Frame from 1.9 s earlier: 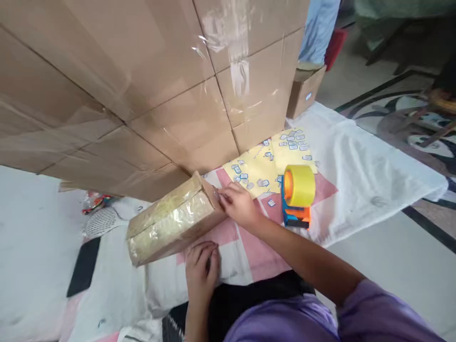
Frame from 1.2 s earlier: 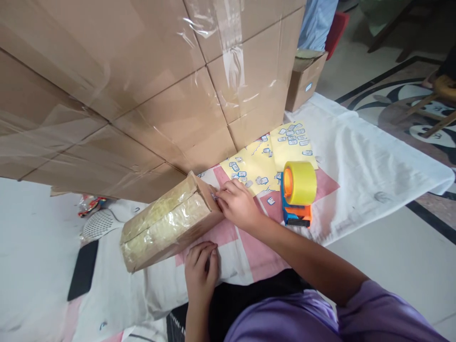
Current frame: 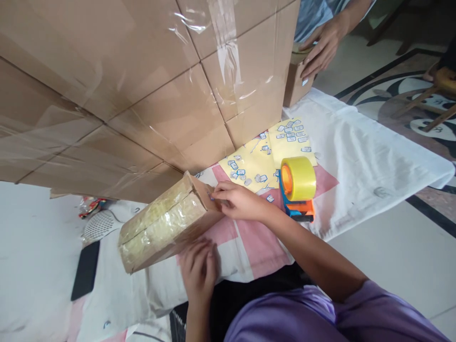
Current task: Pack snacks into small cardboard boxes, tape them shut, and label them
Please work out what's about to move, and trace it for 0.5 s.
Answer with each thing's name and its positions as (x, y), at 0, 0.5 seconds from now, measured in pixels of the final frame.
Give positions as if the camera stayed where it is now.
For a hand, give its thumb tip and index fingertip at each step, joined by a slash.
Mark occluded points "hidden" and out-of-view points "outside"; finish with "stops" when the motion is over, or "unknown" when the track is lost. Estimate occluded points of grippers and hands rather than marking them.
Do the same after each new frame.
left hand: (206, 257)/(209, 251) (141, 245)/(130, 234)
right hand: (223, 204)/(208, 203) (221, 216)/(202, 200)

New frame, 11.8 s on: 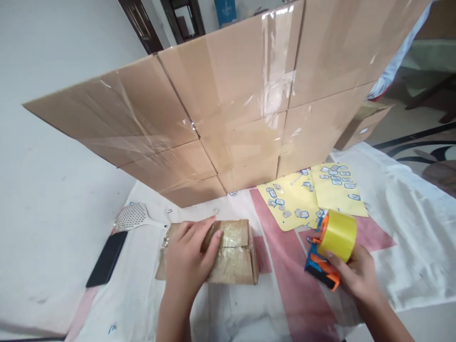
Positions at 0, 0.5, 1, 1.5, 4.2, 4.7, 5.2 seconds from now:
small cardboard box: (210, 252) (211, 258) (203, 258) stops
blue and orange tape dispenser with yellow roll: (331, 247) (331, 247) (342, 248) (351, 250) (354, 273) (414, 254) (371, 246)
strip of clear tape: hidden hidden hidden hidden hidden (309, 294) (289, 285)
left hand: (215, 232)/(216, 217) (220, 244)/(219, 232) (314, 261)/(309, 277) (339, 270)/(345, 275) (320, 322)/(335, 339) (306, 293)/(301, 286) (281, 277)/(279, 284)
right hand: (322, 248)/(318, 244) (322, 249)/(317, 246) (376, 245)/(329, 235) (380, 254)/(337, 248) (369, 236)/(365, 255) (404, 225)/(395, 228) (395, 242)/(452, 227)

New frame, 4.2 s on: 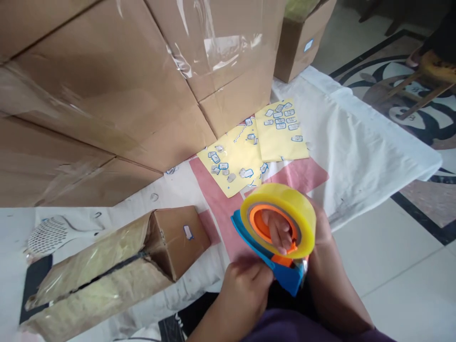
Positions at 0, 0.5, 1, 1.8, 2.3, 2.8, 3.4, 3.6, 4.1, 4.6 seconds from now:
small cardboard box: (118, 276) (118, 276) (118, 276) (118, 276) (118, 276) (118, 276) (108, 267) (105, 265) (113, 259) (119, 257)
blue and orange tape dispenser with yellow roll: (276, 234) (338, 189) (309, 186) stops
strip of clear tape: hidden (240, 262) (208, 271) (102, 335) outside outside (70, 287) (72, 284) (80, 272) (92, 260)
left hand: (258, 274)/(271, 282) (233, 267)/(237, 253) (192, 271)/(207, 266) outside/(144, 322) outside outside (72, 286)/(81, 259) (76, 280)/(78, 254) (66, 297)/(73, 271) (72, 302)/(102, 274)
right hand: (297, 185)/(295, 204) (333, 161)/(326, 166) (323, 182)/(378, 150) outside outside unknown

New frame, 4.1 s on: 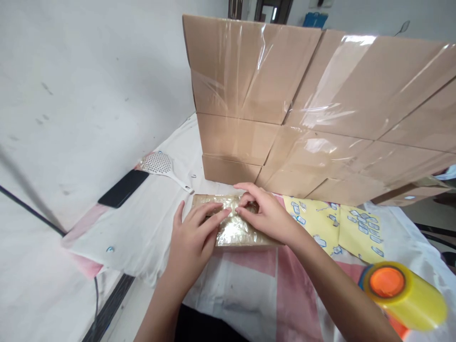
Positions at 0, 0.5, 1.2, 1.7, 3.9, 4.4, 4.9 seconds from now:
small cardboard box: (234, 222) (232, 224) (230, 227) (228, 227) (219, 217) (222, 216) (228, 217)
left hand: (212, 223)/(231, 213) (210, 229)/(233, 228) (220, 261)/(242, 252) (228, 247)/(239, 227) (216, 243)/(219, 228) (233, 233)/(228, 224) (222, 236)/(226, 224)
right hand: (239, 208)/(231, 190) (235, 207)/(230, 186) (233, 204)/(236, 190) (308, 226)/(305, 228) (273, 246)/(272, 248) (276, 247)/(274, 244) (268, 246)/(273, 232)

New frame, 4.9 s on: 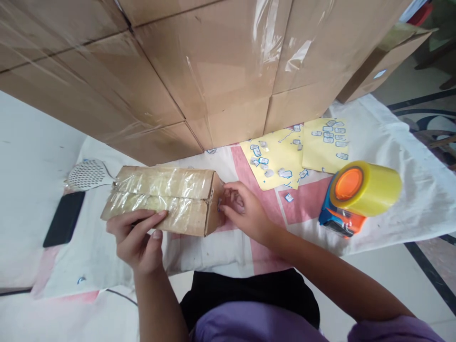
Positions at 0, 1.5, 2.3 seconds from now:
right hand: (224, 207)/(223, 192) (227, 200)/(222, 207) (220, 211)/(213, 197)

